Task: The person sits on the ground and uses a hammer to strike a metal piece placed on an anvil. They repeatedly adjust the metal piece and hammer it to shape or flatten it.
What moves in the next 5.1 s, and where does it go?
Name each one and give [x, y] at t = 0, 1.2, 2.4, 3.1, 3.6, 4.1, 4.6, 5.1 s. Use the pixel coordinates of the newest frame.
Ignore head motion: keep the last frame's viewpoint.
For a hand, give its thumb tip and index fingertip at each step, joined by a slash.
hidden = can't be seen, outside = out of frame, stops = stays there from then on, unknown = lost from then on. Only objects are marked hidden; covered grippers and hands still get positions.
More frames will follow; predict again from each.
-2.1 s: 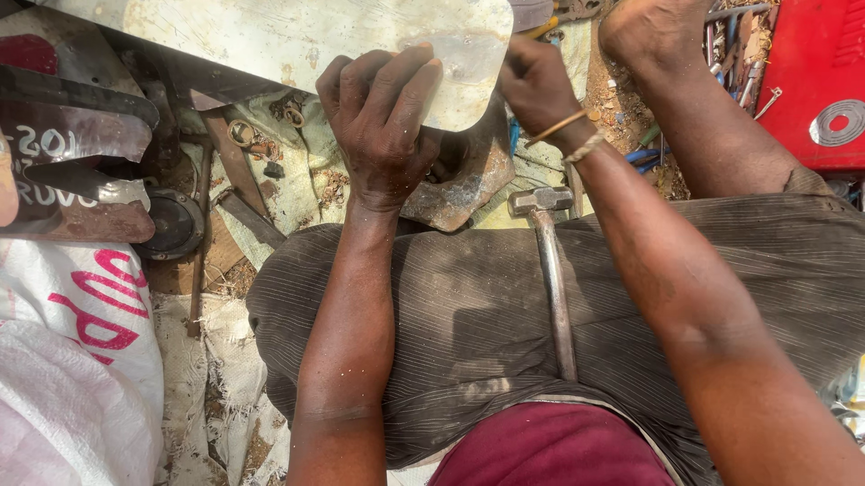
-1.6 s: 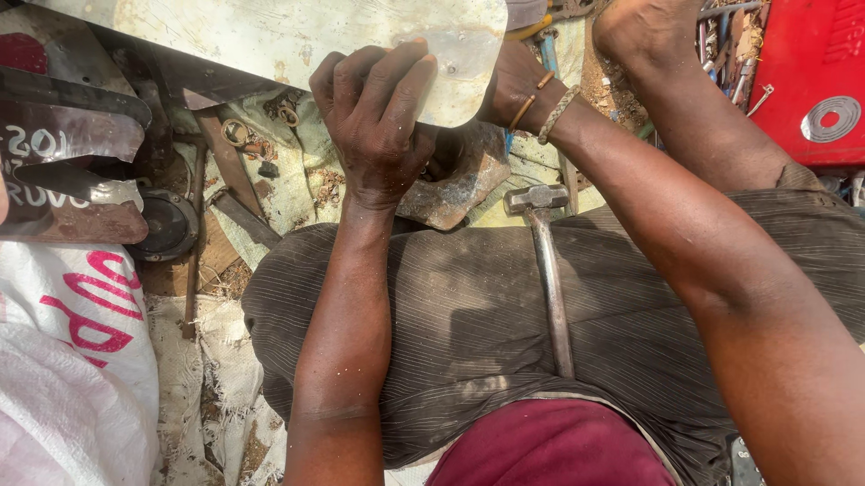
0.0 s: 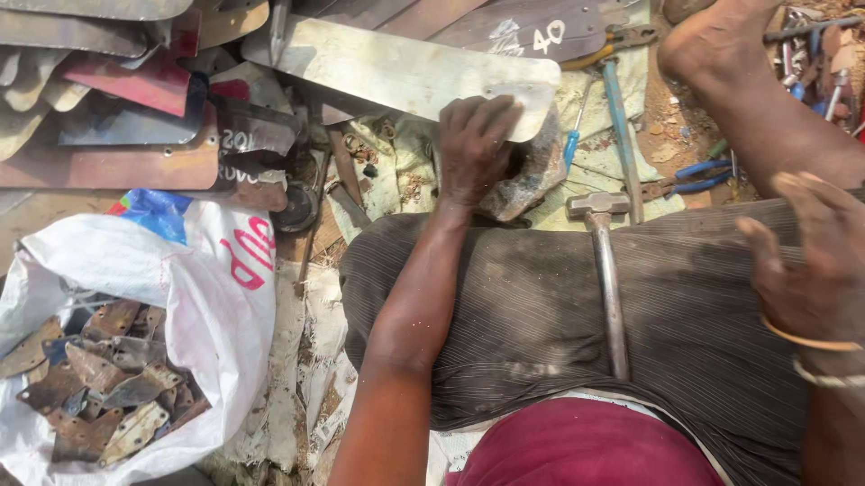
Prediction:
cream metal fan blade: [406, 76] [541, 94] hidden hidden hidden hidden hidden hidden
worn grey ribbed metal blade: hidden [370, 55] outside [295, 7] [564, 131] [460, 103] [448, 106] [453, 101]
steel-handled hammer: [608, 277] [608, 277] [582, 277] [593, 279] [601, 271] [601, 271] [586, 274] [603, 273]
steel chisel: [278, 30] [327, 88] hidden hidden hidden hidden [323, 264] [323, 264]
dark cracked metal sheet: hidden hidden [467, 7] [307, 163] stops
left hand: [505, 123]/[517, 107] [331, 110]/[317, 96] [364, 65]/[359, 60] [238, 22]/[229, 25] [410, 110]/[401, 114] [371, 105]/[364, 115] [424, 108]/[406, 107] [412, 96]/[399, 98]
right hand: [778, 190]/[825, 141] [680, 222]/[685, 209] [588, 305]/[585, 292] [612, 278]/[604, 266] [777, 148]/[707, 142] [551, 193]/[539, 191] [575, 297]/[601, 282] [596, 260]/[583, 256]

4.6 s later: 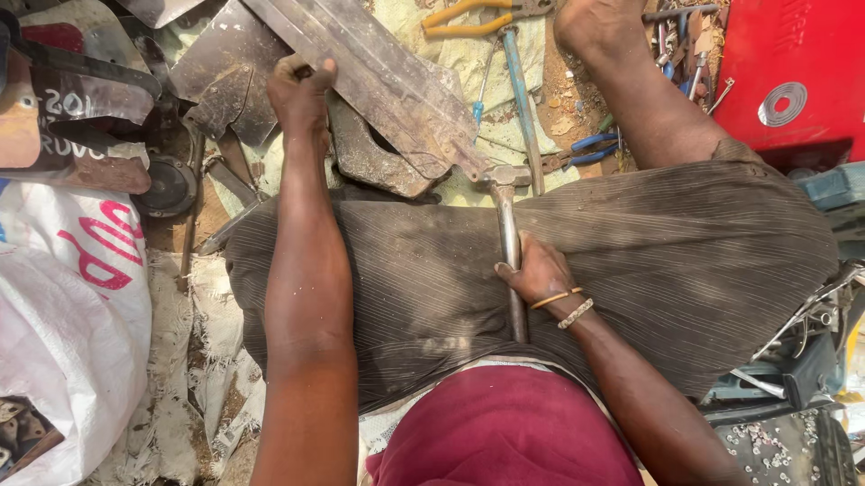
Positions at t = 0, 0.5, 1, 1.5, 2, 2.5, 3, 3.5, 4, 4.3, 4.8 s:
worn grey ribbed metal blade: [365, 65] [370, 59] [377, 63] [371, 64] [338, 83] [354, 59] [355, 63] [366, 70] [390, 60] stops
steel-handled hammer: [510, 246] [527, 245] [706, 143] [530, 77] [498, 151] [494, 118] [482, 133] [502, 135] [566, 150] [720, 116] [697, 96]
left hand: [337, 64]/[316, 62] [322, 48]/[307, 49] [325, 55]/[272, 55] [330, 62]/[304, 79] [325, 71]/[268, 45] [318, 53]/[269, 44] [314, 60]/[265, 47] [318, 61]/[300, 67] [334, 61]/[280, 57] [331, 61]/[277, 65] [330, 66]/[290, 55]
right hand: [498, 269]/[522, 253] [519, 232]/[506, 228] [637, 162]/[660, 138] [531, 145]/[550, 137] [501, 188]/[514, 198] [508, 162]/[521, 172] [481, 171]/[497, 178] [503, 175]/[516, 193] [554, 192]/[561, 205] [540, 108]/[552, 120] [585, 93]/[588, 77]

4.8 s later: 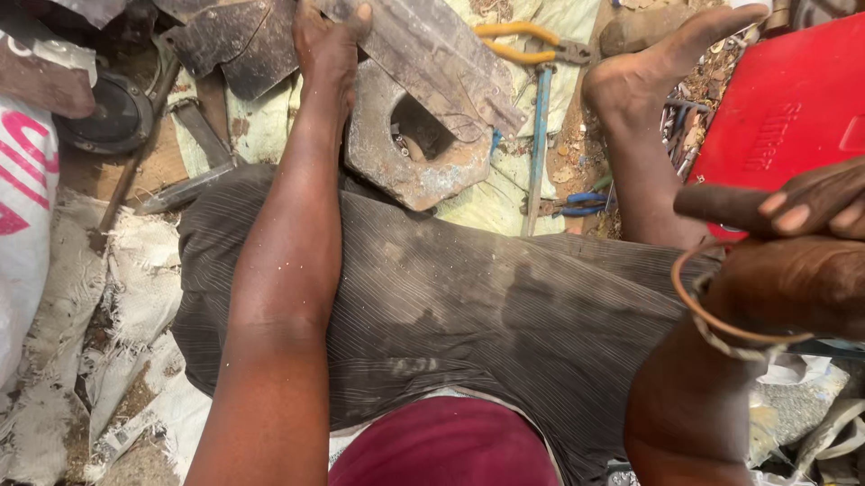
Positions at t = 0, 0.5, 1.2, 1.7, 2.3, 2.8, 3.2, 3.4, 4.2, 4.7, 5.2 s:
worn grey ribbed metal blade: [426, 51] [428, 59] [438, 55] [421, 46] [433, 70] [427, 57] [420, 48] [440, 57] [435, 74] [431, 73] [456, 80]
steel-handled hammer: [804, 213] [784, 230] [567, 167] [552, 273] [798, 266] [575, 151] [505, 153] [647, 138] [666, 161] [509, 163] [526, 270]
left hand: [366, 26]/outside [371, 20]/outside [375, 17]/outside [364, 23]/outside [399, 29]/[338, 4] [380, 19]/outside [382, 23]/outside [380, 23]/[316, 8] [380, 23]/outside [373, 24]/[329, 8] [262, 90]/[251, 93]
right hand: [679, 167]/[672, 151] [689, 206]/[702, 173] [549, 179]/[554, 193] [540, 283]/[533, 305] [745, 272]/[720, 272] [552, 207]/[552, 228] [504, 202]/[513, 226] [628, 200]/[607, 225] [560, 166]/[551, 187] [508, 181]/[510, 211] [524, 272]/[523, 282]

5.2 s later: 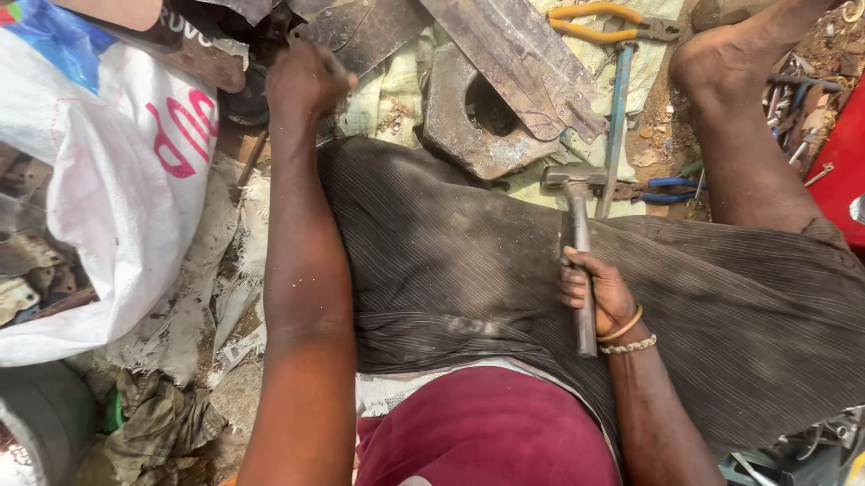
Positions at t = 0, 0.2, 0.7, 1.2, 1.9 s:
worn grey ribbed metal blade: [511, 57] [511, 57] [511, 57] [511, 57] [516, 18]
steel-handled hammer: [580, 250] [566, 263] [571, 255] [558, 254] [558, 254]
steel chisel: [284, 151] [284, 151] [284, 151] [282, 120] outside
left hand: [342, 74]/[334, 78] [357, 126]/[310, 120] [289, 94]/[271, 96] [291, 135]/[270, 124] outside
right hand: [573, 247]/[572, 257] [545, 272]/[550, 271] [547, 266]/[556, 269] [584, 241]/[609, 223] [599, 113]/[586, 59]

